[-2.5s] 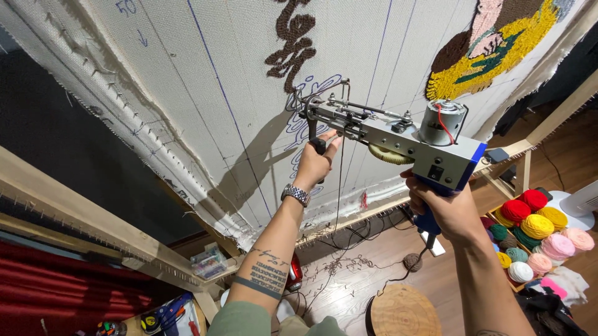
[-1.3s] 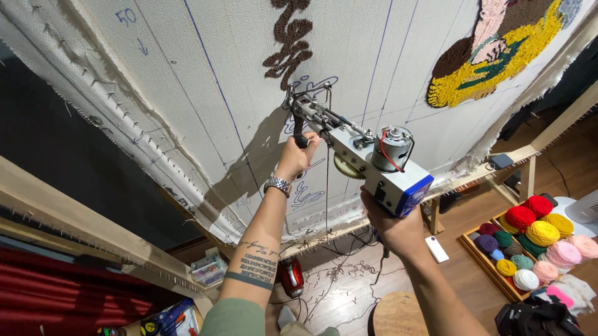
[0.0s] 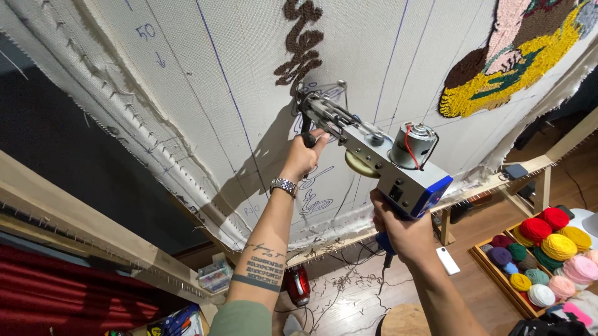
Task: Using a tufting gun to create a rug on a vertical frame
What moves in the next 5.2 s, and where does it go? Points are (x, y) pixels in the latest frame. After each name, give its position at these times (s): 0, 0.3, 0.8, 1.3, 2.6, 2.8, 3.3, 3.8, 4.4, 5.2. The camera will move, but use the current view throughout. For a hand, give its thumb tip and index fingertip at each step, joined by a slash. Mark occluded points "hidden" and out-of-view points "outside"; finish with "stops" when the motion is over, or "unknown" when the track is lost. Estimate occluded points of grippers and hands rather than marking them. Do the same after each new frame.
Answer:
silver and blue tufting gun: (378, 159) (385, 162) (432, 186) (438, 188) (410, 177) (402, 174) (379, 161) (382, 157) (403, 172) (448, 193)
left hand: (326, 138)/(326, 132) (331, 140)/(329, 131) (367, 168)/(367, 163) (368, 171)/(368, 170) (356, 171)/(357, 169) (354, 167)/(350, 161) (339, 148)/(335, 146) (341, 142)/(339, 138) (353, 160)/(354, 147) (333, 140)/(338, 137)
right hand: (374, 198)/(375, 208) (383, 201)/(381, 204) (428, 234)/(430, 236) (438, 238)/(439, 245) (410, 221)/(416, 232) (403, 220)/(408, 224) (379, 205)/(380, 212) (380, 195)/(379, 200) (404, 216)/(404, 217) (444, 240)/(447, 250)

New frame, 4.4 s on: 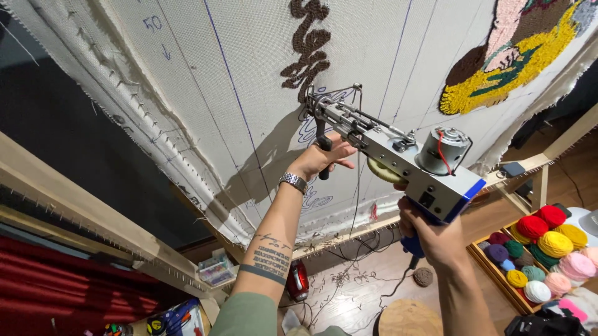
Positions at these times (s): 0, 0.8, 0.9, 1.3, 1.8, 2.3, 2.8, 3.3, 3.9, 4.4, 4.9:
silver and blue tufting gun: (400, 161) (442, 180) (441, 179) (436, 176) (436, 179) (431, 181) (424, 178) (415, 173) (410, 169) (406, 166) (382, 154)
left hand: (352, 152)/(352, 140) (332, 131)/(337, 129) (304, 117)/(316, 119) (311, 109)/(315, 113) (331, 140)/(329, 137) (315, 112)/(314, 118) (357, 170)/(356, 150) (369, 165)/(363, 163) (364, 169)/(359, 165) (366, 167)/(360, 162) (349, 151)/(342, 145)
right hand: (400, 202)/(400, 203) (437, 225)/(441, 234) (438, 221)/(440, 232) (436, 220)/(436, 226) (432, 220)/(432, 213) (433, 225)/(430, 213) (427, 224)/(427, 231) (416, 219)/(420, 228) (412, 215)/(418, 220) (409, 208)/(412, 218) (383, 195)/(382, 197)

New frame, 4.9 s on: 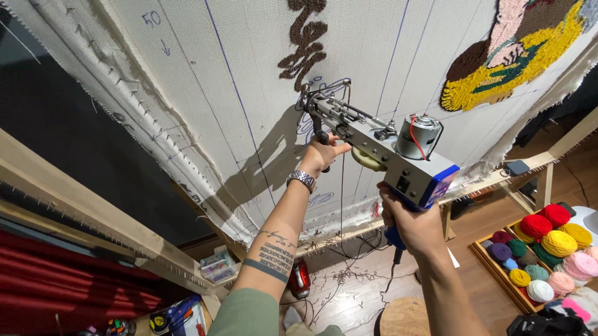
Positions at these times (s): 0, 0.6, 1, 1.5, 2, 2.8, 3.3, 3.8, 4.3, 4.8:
silver and blue tufting gun: (383, 151) (371, 157) (374, 150) (379, 142) (413, 154) (424, 164) (415, 162) (394, 156) (378, 146) (382, 139)
left hand: (350, 148)/(343, 142) (341, 145)/(338, 140) (340, 143)/(338, 134) (345, 136)/(341, 126) (366, 150)/(363, 143) (372, 163)/(369, 157) (367, 164)/(365, 156) (359, 150)/(352, 145) (342, 135)/(337, 132) (345, 130)/(341, 125)
right hand: (384, 192)/(383, 194) (368, 194)/(370, 185) (370, 191)/(370, 194) (374, 177)/(374, 184) (416, 203)/(418, 205) (425, 215)/(430, 217) (418, 210)/(420, 206) (394, 197)/(402, 206) (375, 184)/(375, 185) (378, 177)/(379, 180)

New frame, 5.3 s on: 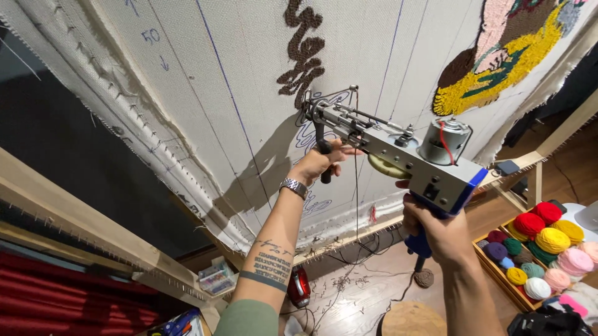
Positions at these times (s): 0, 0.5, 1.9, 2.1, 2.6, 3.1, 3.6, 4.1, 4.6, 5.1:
silver and blue tufting gun: (403, 156) (431, 162) (386, 157) (376, 154) (377, 147) (390, 151) (430, 166) (417, 171) (410, 166) (381, 155)
left hand: (349, 158)/(351, 147) (369, 153)/(368, 147) (347, 148)/(346, 147) (338, 144)/(338, 141) (339, 136)/(335, 135) (348, 143)/(344, 135) (372, 156)/(371, 152) (364, 173)/(363, 169) (359, 169)/(359, 164) (344, 147)/(337, 141)
right hand: (405, 201)/(408, 205) (431, 213)/(427, 197) (389, 197)/(393, 201) (376, 193)/(377, 196) (379, 184)/(378, 188) (390, 190)/(390, 190) (431, 213)/(431, 220) (422, 218)/(425, 223) (413, 212)/(416, 217) (386, 197)/(389, 200)

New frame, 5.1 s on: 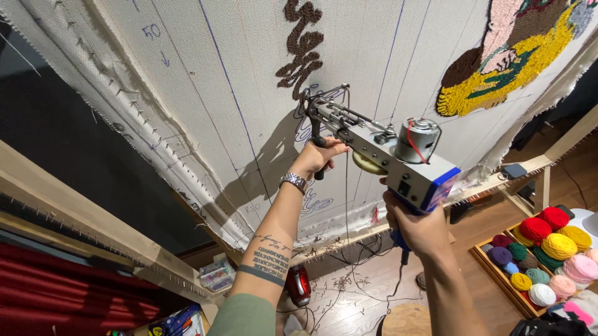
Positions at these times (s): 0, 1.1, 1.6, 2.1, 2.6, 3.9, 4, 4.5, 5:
silver and blue tufting gun: (384, 156) (392, 153) (431, 168) (430, 173) (420, 169) (385, 144) (386, 144) (418, 160) (457, 175)
left hand: (346, 147)/(340, 140) (349, 145)/(347, 134) (373, 161)/(375, 159) (372, 172)/(372, 167) (369, 172)/(367, 162) (346, 138)/(344, 129) (348, 137)/(341, 129) (368, 151)/(358, 135) (389, 155)/(381, 165)
right hand: (387, 199)/(390, 202) (391, 190)/(391, 196) (436, 218)/(427, 199) (430, 221)/(429, 224) (424, 217)/(425, 223) (385, 184)/(382, 183) (386, 183)/(384, 184) (421, 211)/(423, 213) (458, 226)/(442, 204)

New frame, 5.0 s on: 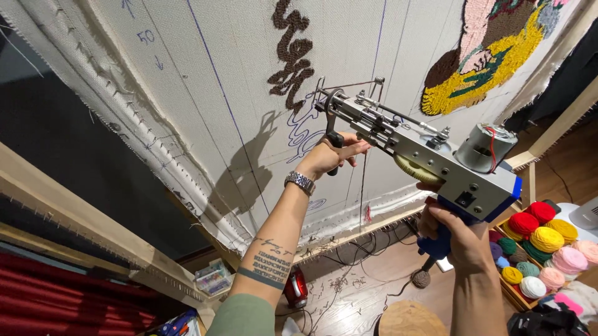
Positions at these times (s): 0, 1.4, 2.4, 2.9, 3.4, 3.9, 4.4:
silver and blue tufting gun: (430, 161) (287, 195) (294, 175) (288, 178) (292, 178) (299, 179) (300, 179)
left hand: (369, 146)/(363, 156) (232, 205)/(237, 223) (240, 201)/(243, 204) (236, 206)/(242, 216) (238, 200)/(245, 213) (242, 201)/(250, 213) (244, 199)/(251, 209)
right hand: (431, 206)/(418, 187) (300, 131)/(289, 110) (313, 111)/(306, 100) (301, 112)/(294, 101) (300, 106)/(297, 99) (305, 111)/(298, 99) (305, 104)/(302, 97)

